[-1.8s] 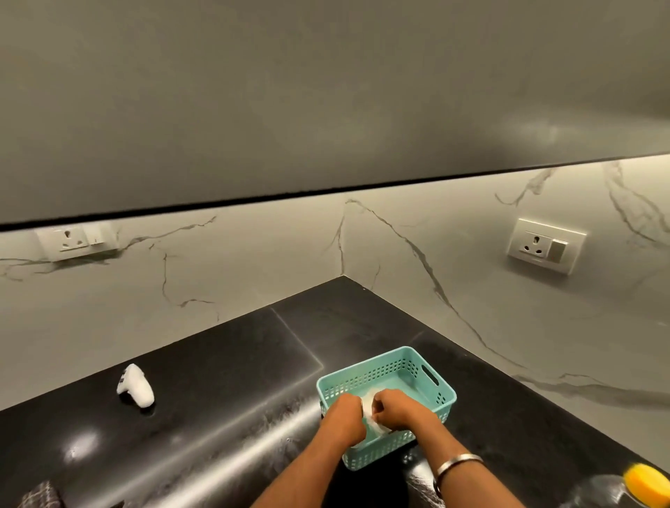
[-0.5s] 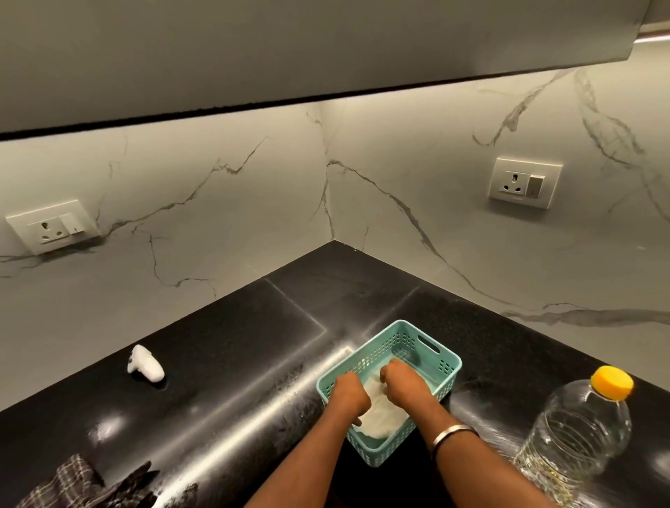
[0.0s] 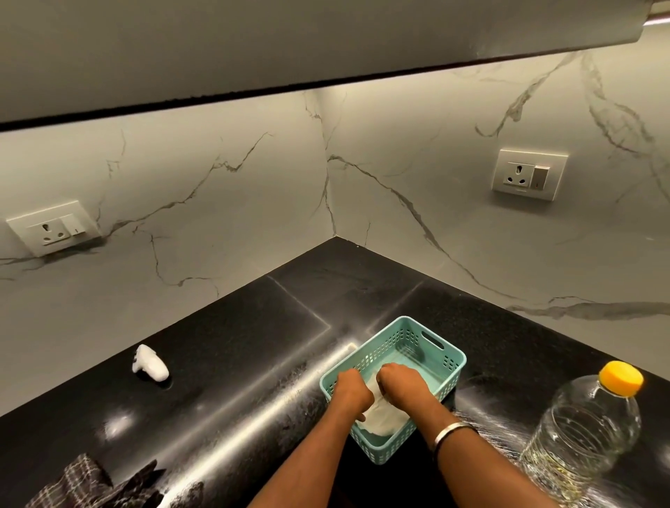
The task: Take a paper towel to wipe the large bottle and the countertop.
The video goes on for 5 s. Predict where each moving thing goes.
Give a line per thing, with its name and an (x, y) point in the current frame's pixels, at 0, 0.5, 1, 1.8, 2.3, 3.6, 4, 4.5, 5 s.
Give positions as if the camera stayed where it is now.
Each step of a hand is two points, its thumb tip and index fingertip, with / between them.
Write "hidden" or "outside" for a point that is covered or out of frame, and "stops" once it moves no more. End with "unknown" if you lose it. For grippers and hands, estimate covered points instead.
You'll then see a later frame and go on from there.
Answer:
small torn piece of white paper towel: hidden hidden hidden hidden hidden (386, 384) (357, 328) (355, 305) (450, 354)
large white paper towel sheet: (383, 411) (381, 413) (388, 397) (391, 398) (389, 403) (393, 399) (396, 380) (395, 406) (419, 421)
left hand: (356, 402)/(355, 395) (359, 404)/(358, 395) (371, 371)/(367, 363) (382, 381)/(380, 383) (380, 360)/(373, 378) (376, 371)/(376, 379) (342, 323)/(346, 326) (347, 312)/(354, 310) (450, 364)/(446, 372)
right hand: (395, 381)/(389, 381) (391, 390)/(388, 384) (395, 381)/(395, 378) (393, 363)/(394, 360) (398, 373)/(397, 370) (411, 390)/(413, 381) (418, 370)/(417, 364) (400, 374)/(402, 366) (453, 375)/(446, 374)

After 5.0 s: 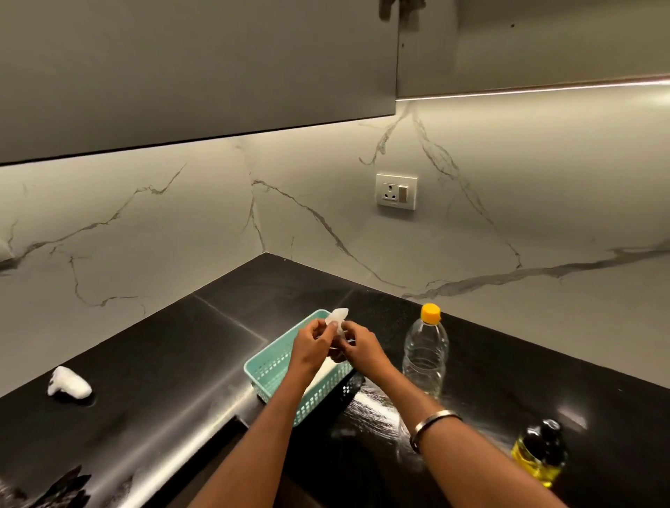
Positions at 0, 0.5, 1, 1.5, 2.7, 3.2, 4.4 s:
small torn piece of white paper towel: (336, 319) (410, 361) (464, 341) (454, 326) (471, 302) (457, 313) (464, 316)
large clear plastic bottle with yellow cap: (425, 357) (425, 357) (431, 361) (429, 346) (437, 365) (435, 375) (447, 339)
left hand: (336, 326)/(335, 335) (370, 372)/(375, 364) (460, 370)/(414, 344) (446, 348)/(419, 339) (454, 345)/(441, 338) (454, 358)/(451, 352) (455, 325)/(450, 318)
right hand: (338, 334)/(334, 334) (423, 372)/(414, 367) (472, 358)/(463, 349) (452, 346)/(446, 324) (463, 313)/(455, 303) (495, 302)/(454, 305) (484, 318)/(451, 317)

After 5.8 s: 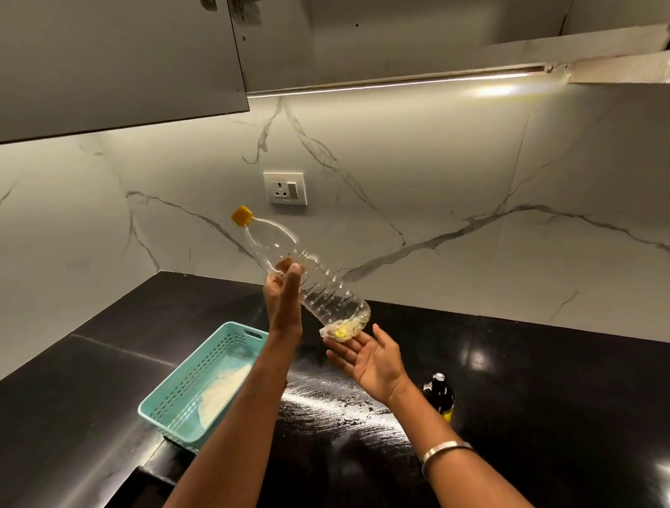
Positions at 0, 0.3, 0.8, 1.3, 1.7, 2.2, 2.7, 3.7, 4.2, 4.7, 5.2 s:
small torn piece of white paper towel: (340, 330) (350, 325) (353, 330) (353, 341) (358, 336) (354, 332) (354, 328) (374, 374) (333, 384) (370, 359) (340, 363)
large clear plastic bottle with yellow cap: (305, 278) (300, 280) (303, 279) (312, 285) (316, 287) (311, 280) (318, 278) (331, 309) (333, 314) (333, 304) (358, 319)
left hand: (300, 267)/(302, 263) (307, 276)/(289, 270) (313, 276)/(291, 267) (319, 280)/(302, 270) (321, 283)/(306, 274) (319, 275)/(301, 268) (325, 274)/(309, 267) (341, 315)/(321, 301) (350, 333)/(312, 310) (350, 298)/(324, 290) (374, 297)/(332, 289)
right hand: (372, 324)/(340, 329) (376, 321)/(349, 323) (381, 326)/(353, 329) (365, 335)/(351, 341) (359, 336)/(360, 327) (355, 341)/(358, 327) (353, 335)/(353, 323) (381, 374)/(377, 375) (337, 388)/(334, 392) (377, 363)/(370, 359) (337, 399)/(334, 380)

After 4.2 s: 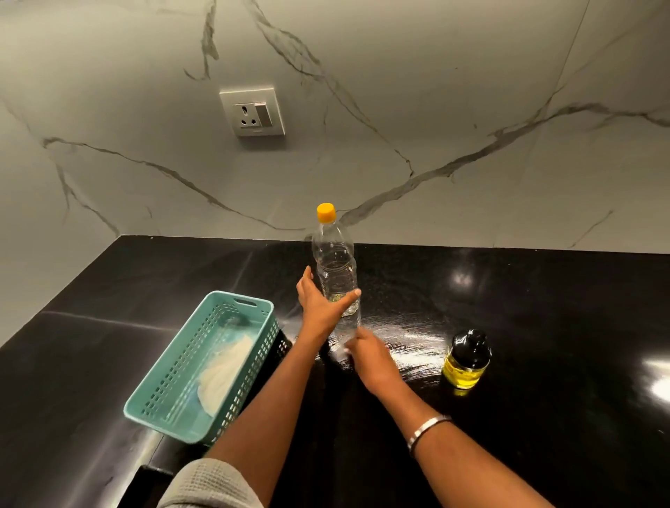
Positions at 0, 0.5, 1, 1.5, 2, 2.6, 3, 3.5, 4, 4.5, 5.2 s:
small torn piece of white paper towel: (347, 347) (384, 313) (349, 320) (363, 315) (357, 309) (385, 294) (327, 309) (308, 312) (310, 323) (370, 378) (407, 409)
large clear plastic bottle with yellow cap: (337, 270) (337, 260) (365, 272) (375, 273) (337, 249) (323, 236) (310, 241) (304, 240) (316, 243) (347, 268) (346, 265)
left hand: (362, 292)/(312, 268) (358, 250)/(324, 243) (383, 245)/(330, 239) (384, 243)/(345, 267) (347, 227)/(320, 237) (346, 231)/(307, 216) (330, 242)/(293, 223) (326, 244)/(288, 223) (339, 251)/(300, 226) (372, 283)/(329, 251) (372, 305)/(316, 274)
right hand: (351, 350)/(348, 355) (392, 317)/(384, 314) (351, 359)/(345, 340) (361, 359)/(356, 336) (354, 323)/(353, 325) (379, 304)/(383, 295) (330, 316)/(329, 302) (308, 326)/(310, 309) (307, 344)/(309, 321) (370, 416)/(372, 407) (420, 440)/(405, 415)

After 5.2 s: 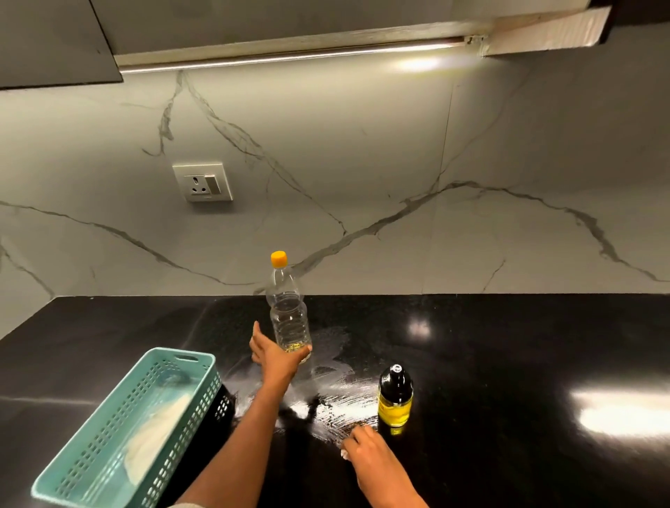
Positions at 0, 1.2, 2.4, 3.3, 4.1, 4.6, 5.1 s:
small torn piece of white paper towel: (344, 454) (417, 396) hidden (443, 365) hidden hidden hidden
small yellow oil bottle with black top: (395, 397) (395, 392) (396, 380) (414, 371) (438, 365) (435, 364) (451, 368)
left hand: (310, 350)/(258, 324) (420, 404)/(396, 390) (422, 412)/(398, 374) (440, 406)/(419, 362) (468, 410)/(445, 358) (465, 410)/(438, 359) (477, 411)/(458, 362)
right hand: (357, 486)/(342, 461) (415, 400)/(414, 391) (432, 375)/(415, 365) (468, 368)/(439, 354) (479, 373)/(448, 365) (469, 386)/(444, 385) (454, 387)/(412, 374)

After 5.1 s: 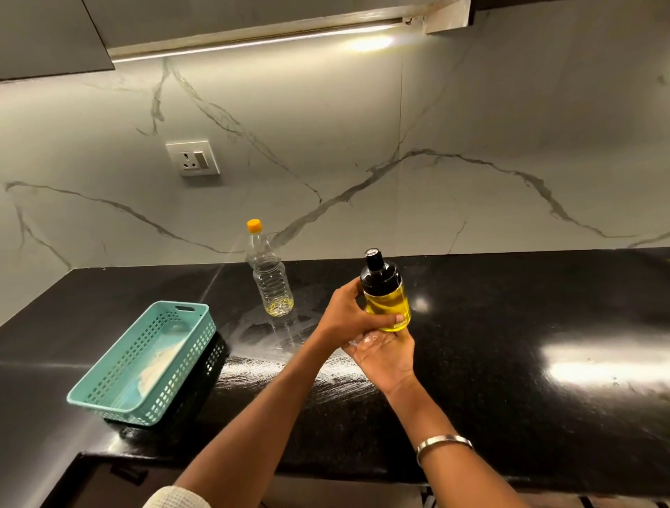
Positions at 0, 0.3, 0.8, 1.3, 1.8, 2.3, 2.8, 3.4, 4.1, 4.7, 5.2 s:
small torn piece of white paper towel: hidden (369, 321) (380, 317) (382, 305) (373, 298) (375, 311) (376, 322) (369, 314) (334, 334) (300, 353) (401, 331)
small yellow oil bottle with black top: (384, 292) (364, 281) (363, 290) (356, 290) (349, 286) (348, 276) (338, 276) (338, 284) stops
left hand: (398, 320)/(387, 286) (383, 305)/(366, 272) (380, 314)/(365, 282) (372, 313)/(358, 286) (363, 307)/(351, 283) (360, 296)/(350, 276) (350, 292)/(339, 275) (350, 296)/(339, 283) (336, 289)/(312, 276) (281, 341)/(283, 331) (265, 375)/(265, 362)
right hand: (390, 310)/(358, 302) (371, 322)/(357, 322) (379, 318)/(377, 308) (381, 311)/(380, 305) (368, 304)/(366, 298) (353, 302)/(349, 303) (376, 323)/(376, 325) (371, 316)/(369, 314) (300, 328)/(304, 325) (299, 366)/(299, 355) (392, 348)/(397, 343)

